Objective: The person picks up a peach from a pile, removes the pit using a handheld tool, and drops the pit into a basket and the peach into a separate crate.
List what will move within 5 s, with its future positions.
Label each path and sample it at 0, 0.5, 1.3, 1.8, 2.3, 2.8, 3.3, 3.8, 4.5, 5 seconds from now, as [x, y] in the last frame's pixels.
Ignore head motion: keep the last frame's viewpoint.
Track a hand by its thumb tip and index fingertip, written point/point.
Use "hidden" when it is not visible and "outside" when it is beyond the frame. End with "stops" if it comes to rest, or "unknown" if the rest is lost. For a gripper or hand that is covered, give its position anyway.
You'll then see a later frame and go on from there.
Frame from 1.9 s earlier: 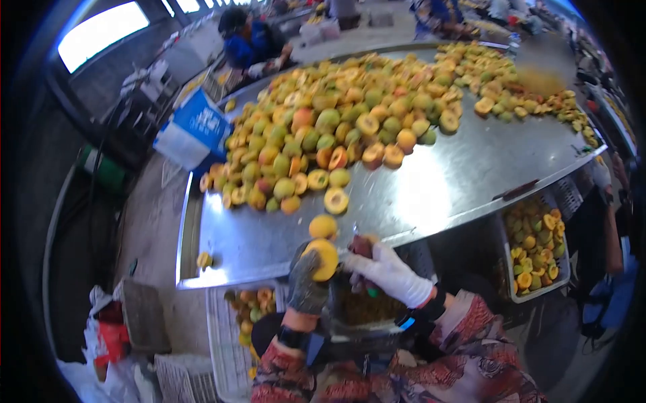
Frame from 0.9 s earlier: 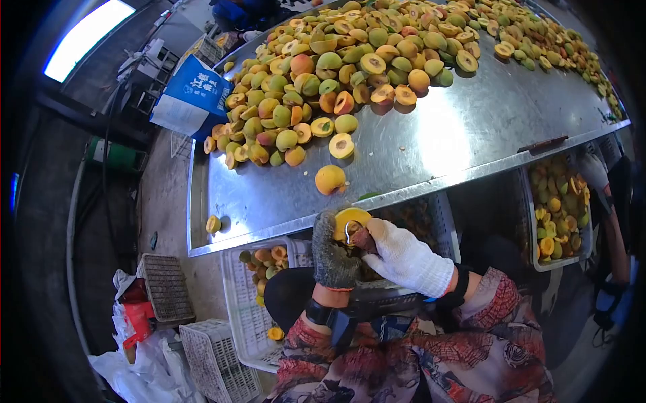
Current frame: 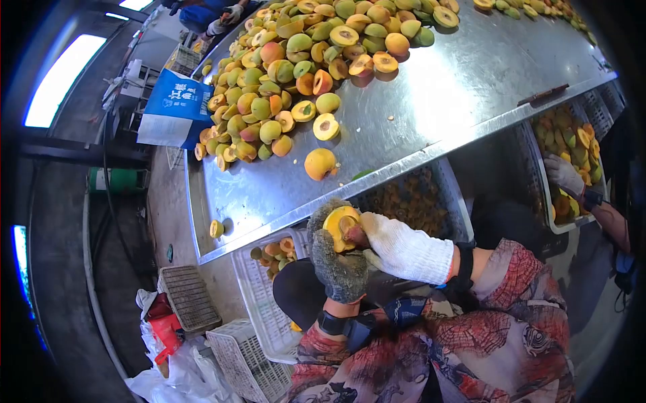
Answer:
pitting tool with reddish handle: [355, 235] [358, 249] [358, 264] [361, 262] [357, 247] [373, 234] [370, 233] [367, 216] [357, 235] [360, 245]
yellow peach half: [341, 227] [343, 233] [345, 240] [354, 235] [338, 223] [258, 265] hidden hidden hidden hidden
large orange peach half: [321, 164] [321, 164] [321, 164] [321, 164] [321, 164] [321, 164] [324, 157] [322, 190] [341, 223] [344, 230]
left hand: [321, 234]/[330, 207] [326, 238]/[332, 216] [342, 239]/[349, 224] [336, 232]/[348, 217] [309, 217]/[329, 204] [246, 259]/[241, 250] [339, 163]/[315, 146] [281, 193]/[316, 168] [321, 228]/[330, 200] [337, 241]/[336, 211]
right hand: [368, 251]/[366, 228] [363, 267]/[363, 245] [358, 285]/[360, 264] [363, 290]/[364, 289] [372, 251]/[368, 239] [390, 230]/[388, 228] [391, 233]/[387, 225] [368, 240]/[370, 218] [371, 253]/[369, 226] [368, 266]/[369, 244]

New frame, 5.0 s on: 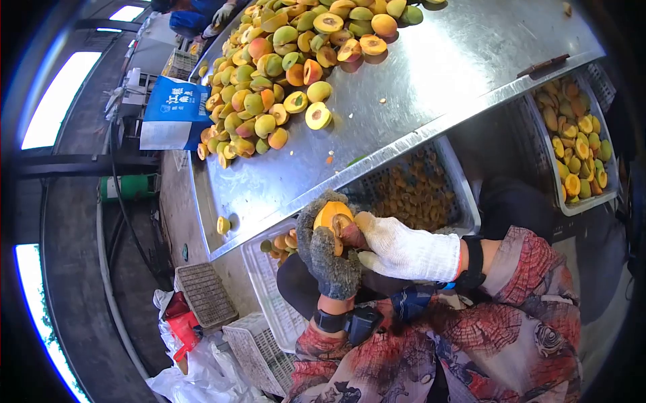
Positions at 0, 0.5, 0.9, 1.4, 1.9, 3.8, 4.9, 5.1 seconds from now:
pitting tool with reddish handle: [352, 235] [353, 250] [355, 254] [358, 256] [361, 266] [366, 233] [361, 191] [363, 194]
large orange peach half: [333, 220] [333, 232] [333, 235] [337, 232] [342, 236] [250, 261] hidden hidden
pale yellow peach half: [318, 116] [318, 116] [318, 116] [318, 116] [318, 116] [318, 116] [333, 150] [339, 175]
left hand: [322, 232]/[323, 201] [326, 242]/[329, 214] [333, 245]/[330, 214] [338, 235]/[338, 214] [350, 245]/[354, 221] [253, 253]/[248, 247] [322, 146]/[319, 139] [333, 184]/[326, 165]
right hand: [361, 256]/[361, 233] [361, 272]/[359, 251] [360, 277]/[361, 254] [362, 277]/[362, 254] [357, 284]/[352, 261] [376, 231]/[376, 228] [353, 217]/[362, 197] [354, 218]/[362, 198]

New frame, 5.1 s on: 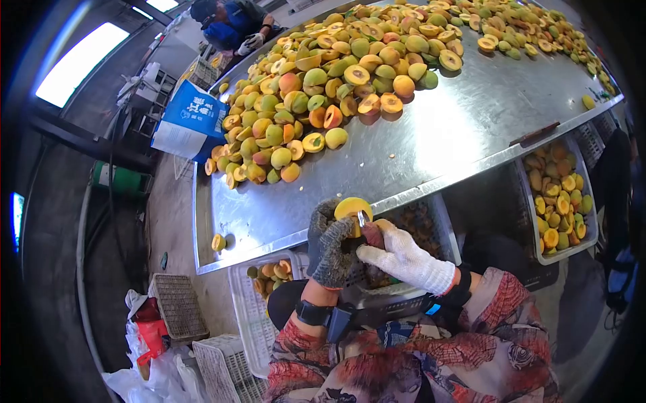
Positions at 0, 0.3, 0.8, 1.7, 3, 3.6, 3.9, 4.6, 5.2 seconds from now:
pitting tool with reddish handle: [371, 233] [366, 244] [357, 256] [354, 277] [363, 295] [355, 271] [353, 268] [370, 272] [363, 263]
pale yellow peach half: [352, 215] [350, 240] [345, 250] [344, 262] [354, 268] [348, 255] [347, 255] hidden hidden
peach pit: hidden hidden hidden hidden hidden [346, 261] [345, 262] [363, 270] hidden
left hand: [347, 221]/[342, 204] [338, 239]/[341, 225] [326, 246]/[338, 228] [326, 257]/[332, 247] [356, 270]/[362, 257] [336, 246]/[345, 240] [332, 243]/[338, 239] [260, 276]/[256, 270] [348, 269]/[347, 256]
right hand: [361, 252]/[369, 237] [361, 263]/[369, 247] [368, 274]/[370, 253] [354, 296]/[358, 277] [368, 318]/[363, 318] [365, 284]/[365, 268] [369, 272]/[370, 262] [380, 271]/[384, 264] [379, 263]/[378, 257]

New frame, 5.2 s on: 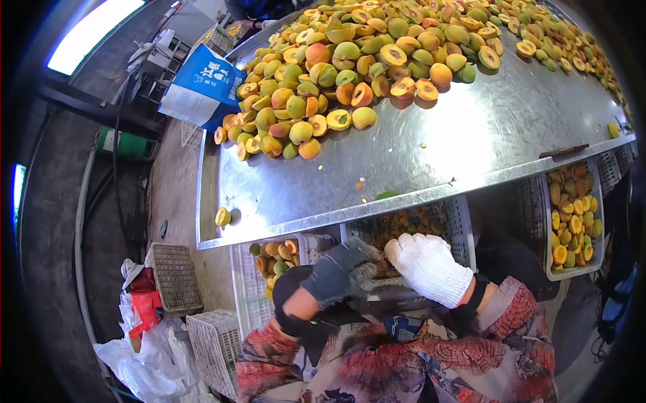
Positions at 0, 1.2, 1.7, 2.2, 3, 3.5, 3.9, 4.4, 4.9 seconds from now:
pitting tool with reddish handle: [385, 258] [391, 252] [382, 255] [378, 258] [370, 266] [369, 275] [379, 264] [401, 228] [385, 250]
yellow-green peach half: [301, 132] [366, 244] [355, 242] [368, 249] [357, 259] [350, 263] [342, 250] [375, 245] [351, 249]
left hand: [367, 262]/[368, 249] [372, 253]/[370, 227] [326, 229]/[353, 219] [351, 238]/[369, 228] [342, 249]/[357, 236] [334, 256]/[353, 240] [321, 244]/[339, 222] [352, 238]/[366, 224] [333, 242]/[351, 227]
right hand: [402, 260]/[402, 253] [408, 252]/[407, 246] [382, 275]/[390, 255] [388, 274]/[391, 254] [389, 277]/[389, 265] [387, 277]/[388, 268] [382, 283]/[379, 265] [390, 252]/[396, 225] [388, 268]/[390, 249]

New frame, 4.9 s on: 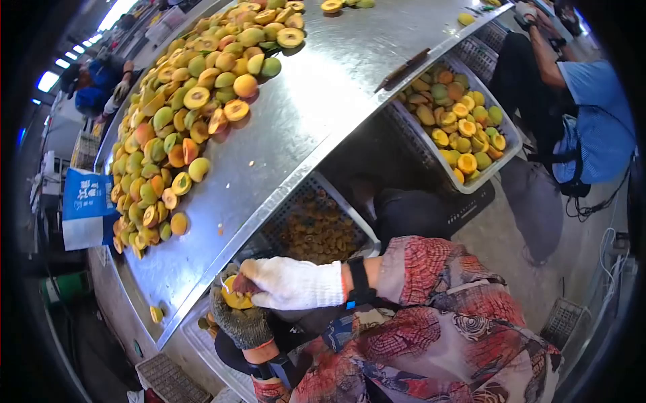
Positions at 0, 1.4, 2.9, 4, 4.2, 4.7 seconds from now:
pitting tool with reddish handle: [244, 284] [248, 295] [260, 310] [251, 308] [253, 308] [260, 314]
yellow-green peach half: [235, 292] [231, 296] [245, 303] [239, 310] [239, 310] [247, 311]
left hand: [213, 296]/[222, 275] [208, 298]/[217, 279] [230, 301]/[235, 288] [211, 314]/[224, 292] [212, 314]/[224, 292] [235, 308]/[233, 295]
right hand: [256, 297]/[250, 280] [264, 308]/[256, 288] [271, 324]/[265, 306] [265, 323]/[256, 303] [269, 321]/[259, 304] [273, 326]/[266, 309]

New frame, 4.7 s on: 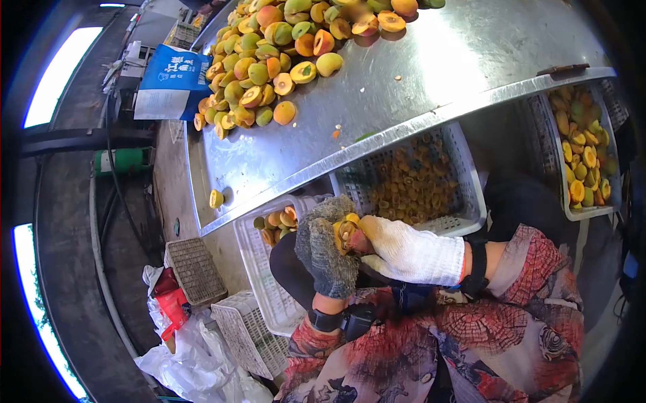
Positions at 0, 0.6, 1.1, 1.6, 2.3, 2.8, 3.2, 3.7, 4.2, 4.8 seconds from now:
pitting tool with reddish handle: [357, 240] [360, 252] [360, 246] [357, 257] [359, 236] [355, 216] [364, 207] [366, 207] [378, 190] [373, 190]
yellow-green peach half: [345, 231] [350, 228] [341, 219] [339, 222] [352, 211] [347, 209] [300, 229] hidden hidden hidden
peach pit: hidden hidden hidden hidden hidden [346, 210] [355, 202] [357, 203] [369, 187] hidden
left hand: [334, 222]/[334, 207] [332, 225]/[341, 214] [339, 220]/[344, 199] [355, 224]/[361, 215] [337, 209]/[352, 192] [324, 191]/[337, 186] [263, 218]/[290, 205] [286, 224]/[280, 212] [356, 200]/[357, 180] [296, 115]/[282, 106]
right hand: [366, 259]/[368, 237] [364, 273]/[363, 252] [355, 276]/[351, 259] [355, 287]/[354, 276] [359, 266]/[358, 251] [373, 207]/[376, 202] [380, 205]/[384, 199] [385, 205]/[384, 198] [395, 189]/[391, 181] [389, 190]/[389, 186]

